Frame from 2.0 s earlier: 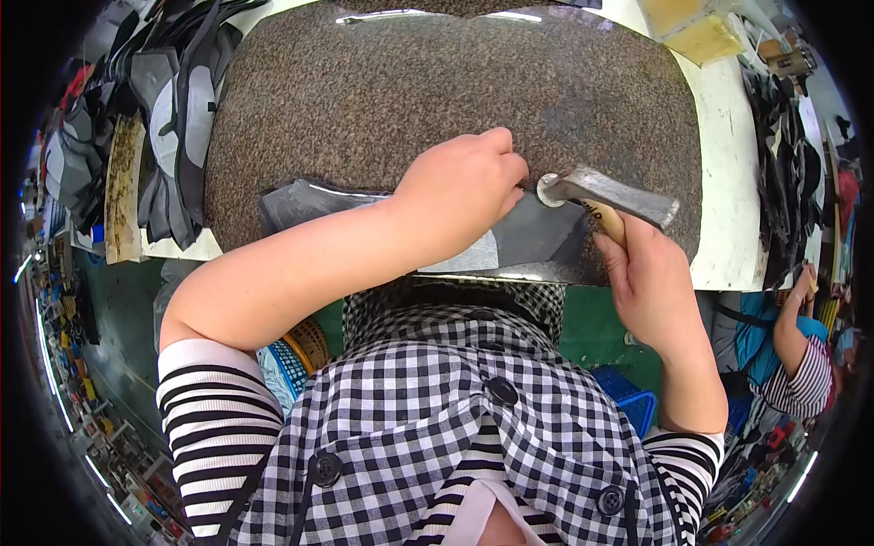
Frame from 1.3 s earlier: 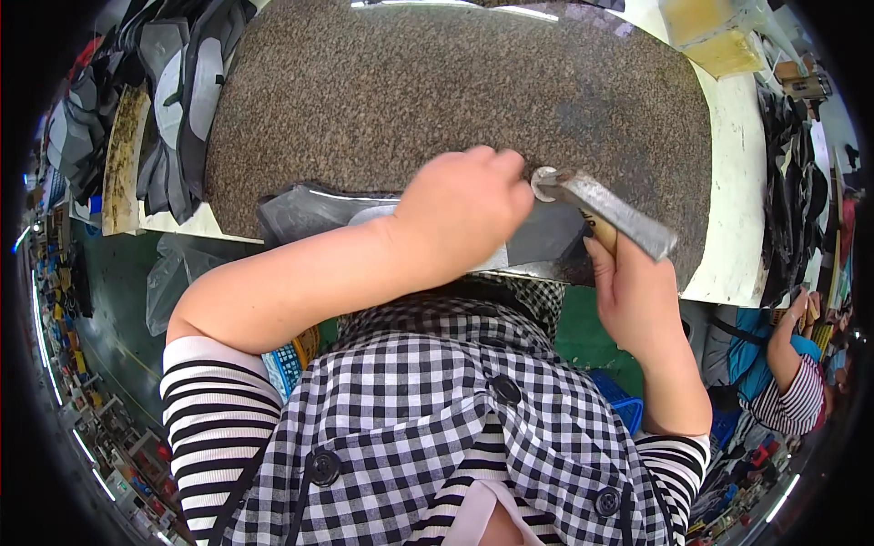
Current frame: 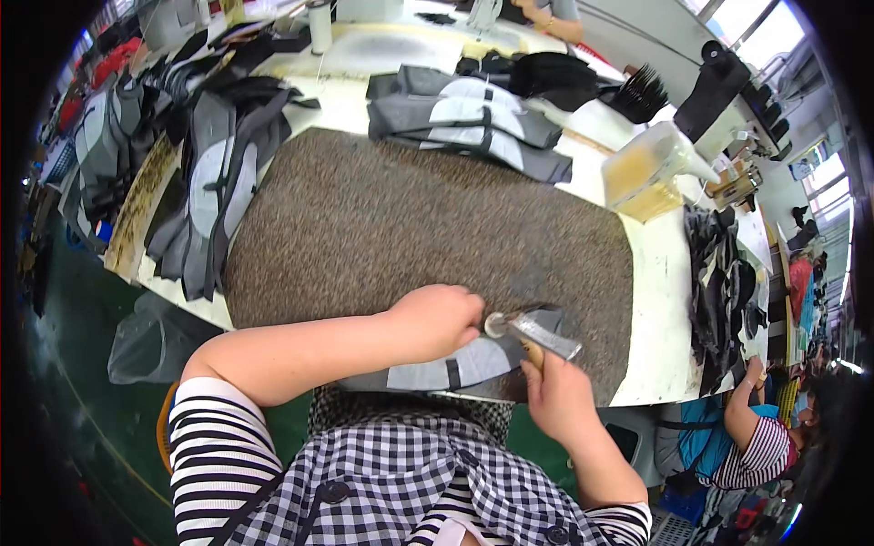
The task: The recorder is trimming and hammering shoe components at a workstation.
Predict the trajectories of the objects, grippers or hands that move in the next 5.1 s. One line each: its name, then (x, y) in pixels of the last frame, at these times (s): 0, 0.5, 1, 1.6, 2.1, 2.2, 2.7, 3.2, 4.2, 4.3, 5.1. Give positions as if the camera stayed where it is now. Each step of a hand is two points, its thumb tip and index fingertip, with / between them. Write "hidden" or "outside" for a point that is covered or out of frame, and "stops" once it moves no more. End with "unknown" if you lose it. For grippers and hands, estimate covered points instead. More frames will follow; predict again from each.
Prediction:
wooden-handled cobbler's hammer: (535, 347) (540, 336) (520, 349) (505, 352) (487, 333) (486, 344) (548, 331) (525, 348) (494, 332) (493, 332) (489, 347)
gray shoe piece with white patch: (451, 360) (450, 346) (447, 353) (442, 353) (432, 355) (436, 357) (518, 331) (516, 334) (500, 330) stops
left hand: (468, 334)/(461, 325) (448, 326)/(464, 316) (443, 331)/(444, 321) (413, 339)/(423, 325) (390, 353)/(398, 337) (393, 356)/(402, 340) (471, 337)/(477, 327) (433, 333)/(453, 319) (417, 332)/(422, 319) (419, 331)/(422, 318) (408, 347)/(419, 326)
right hand: (526, 368)/(533, 354) (531, 355)/(533, 338) (513, 365)/(516, 348) (497, 362)/(500, 348) (478, 356)/(480, 341) (476, 360)/(477, 342) (539, 350)/(547, 336) (523, 362)/(534, 345) (487, 355)/(496, 335) (487, 355)/(494, 335) (487, 356)/(485, 342)

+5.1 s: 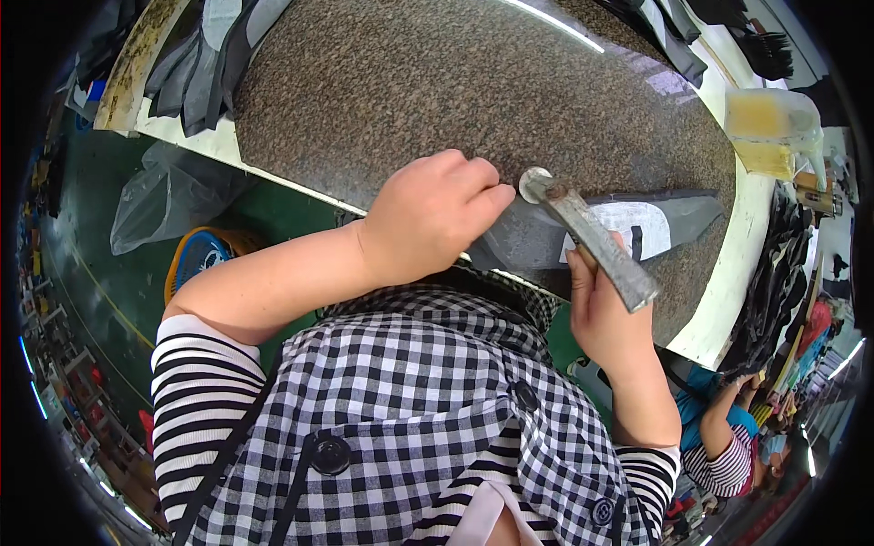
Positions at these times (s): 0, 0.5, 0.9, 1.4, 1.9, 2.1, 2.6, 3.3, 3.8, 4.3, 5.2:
wooden-handled cobbler's hammer: (589, 247) (668, 234) (701, 253) (691, 248) (688, 246) (683, 243) (663, 198) (640, 196) (722, 155) (649, 247) (644, 307)
gray shoe piece with white patch: (615, 229) (588, 225) (535, 194) outside stops
gray shoe piece with white patch: hidden hidden hidden hidden hidden (662, 24) outside (495, 190) (511, 234) (505, 242) (498, 236)
gray shoe piece with white patch: hidden hidden hidden hidden hidden (635, 9) outside (521, 150) (611, 131) stops
gray shoe piece with white patch: hidden hidden hidden hidden hidden outside (594, 46) stops
left hand: (485, 220)/(507, 195) (460, 187)/(470, 170) (531, 227)/(577, 162) outside (617, 2)/outside (613, 23)/(679, 20) (679, 7)/outside (508, 240)/(559, 206) (528, 268)/(544, 237) (558, 244)/(551, 212) (590, 242)/(591, 233)
right hand: (582, 259)/(586, 240) (644, 257)/(646, 249) (691, 265)/(676, 262) (684, 261)/(665, 260) (681, 260)/(662, 258) (673, 258)/(655, 257) (645, 209)/(640, 222) (611, 221)/(634, 202) (687, 175)/(696, 169) (609, 272)/(632, 254) (633, 324)/(646, 302)

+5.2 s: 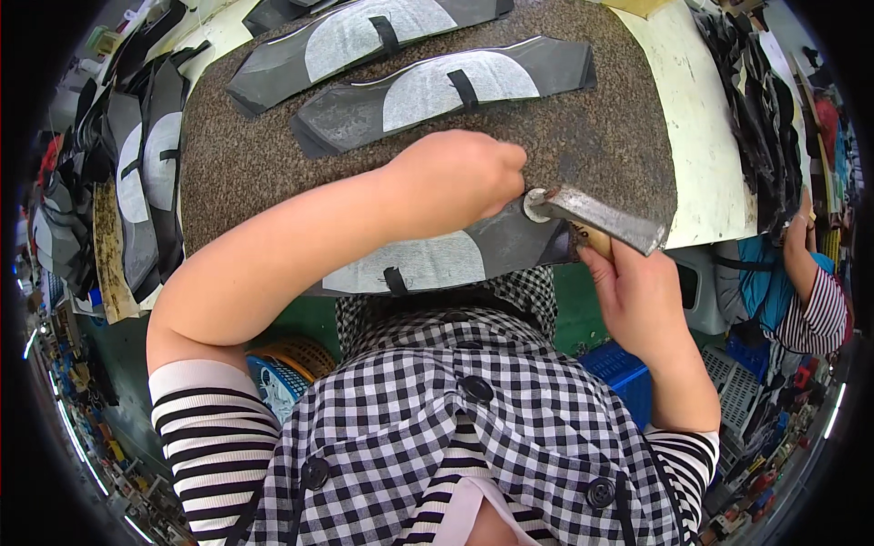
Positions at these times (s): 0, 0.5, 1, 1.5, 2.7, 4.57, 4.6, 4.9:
wooden-handled cobbler's hammer: (591, 231) (584, 221) (581, 209) (575, 225) (608, 224) (514, 207) (533, 194) (577, 199)
gray shoe piece with white patch: (403, 253) (408, 257) (405, 264) (406, 276) (434, 252) (442, 252) (465, 239) (526, 198)
left hand: (495, 203)/(492, 194) (484, 211)/(493, 196) (471, 226)/(481, 205) (450, 228)/(450, 219) (473, 229)/(480, 213) (408, 231)/(409, 219) (429, 225)/(428, 214) (474, 205)/(481, 188)
right hand: (588, 255)/(590, 225) (581, 238)/(584, 216) (577, 233)/(575, 214) (562, 241)/(563, 225) (571, 235)/(571, 216) (510, 234)/(509, 214) (526, 219)/(525, 195) (566, 215)/(565, 194)

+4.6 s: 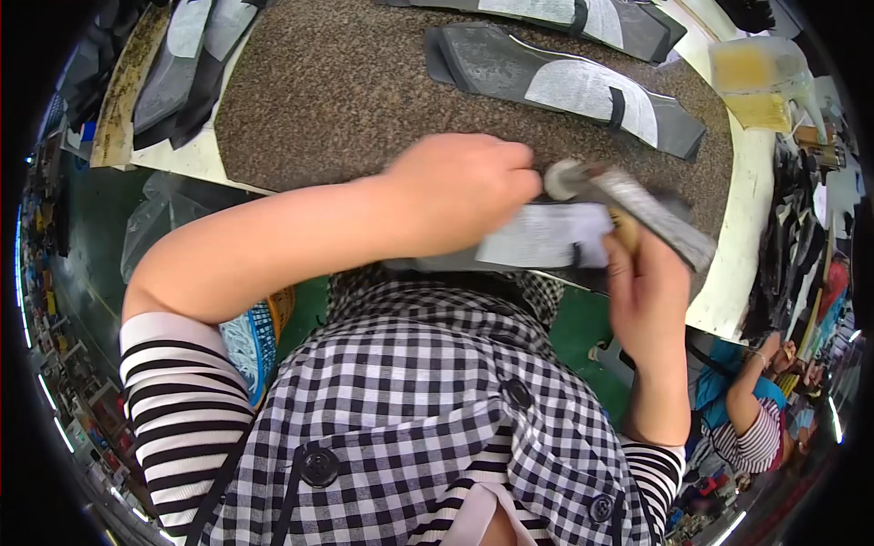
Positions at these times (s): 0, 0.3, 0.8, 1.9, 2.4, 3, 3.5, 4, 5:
wooden-handled cobbler's hammer: (625, 227) (649, 247) (626, 248) (586, 219) (580, 218) (592, 204) (706, 221) (667, 159) (748, 141)
gray shoe piece with white patch: (553, 236) (613, 227) (611, 228) (594, 216) (593, 214) (581, 211) (451, 140) (232, 13) (232, 13)
gray shoe piece with white patch: (584, 91) (584, 91) (584, 91) (584, 91) (584, 91) (584, 91) (584, 91) (584, 91) (518, 92)
gray shoe piece with white patch: (564, 14) (564, 14) (564, 14) (564, 14) (564, 14) (564, 14) (564, 14) outside (591, 54)
left hand: (515, 206)/(520, 195) (563, 208)/(575, 195) (518, 204)/(542, 190) (487, 191)/(496, 175) (474, 206)/(488, 185) (464, 192)/(457, 181) (427, 175)/(449, 88) (592, 40)/outside (497, 128)/(555, 101)
right hand: (610, 244)/(616, 223) (636, 256)/(641, 238) (622, 258)/(627, 242) (575, 233)/(577, 210) (573, 228)/(575, 208) (582, 224)/(589, 211) (699, 225)/(684, 228) (660, 164)/(646, 170) (662, 146)/(709, 116)

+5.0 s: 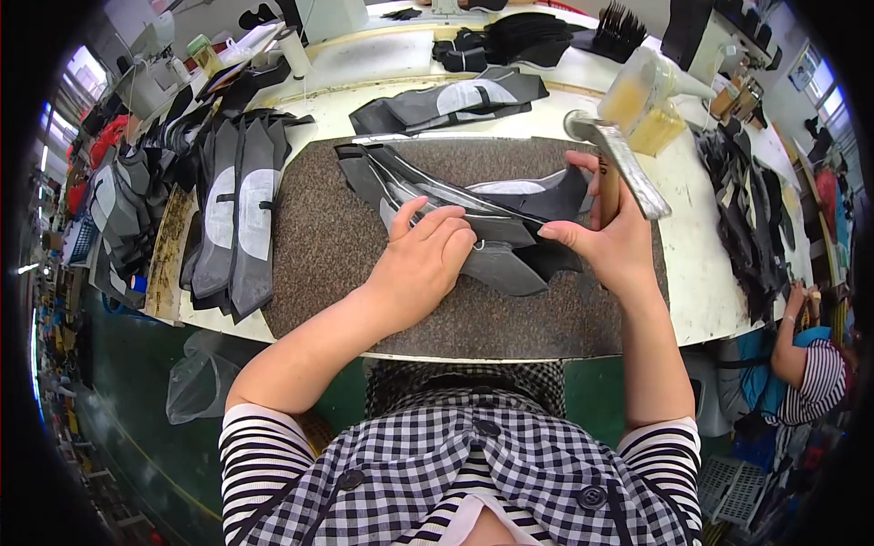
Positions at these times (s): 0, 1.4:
wooden-handled cobbler's hammer: (609, 184) (577, 273)
gray shoe piece with white patch: (457, 239) (450, 322)
gray shoe piece with white patch: (485, 195) (500, 206)
left hand: (448, 270)/(471, 241) (526, 296)/(519, 297)
right hand: (543, 236)/(578, 188) (542, 304)/(558, 291)

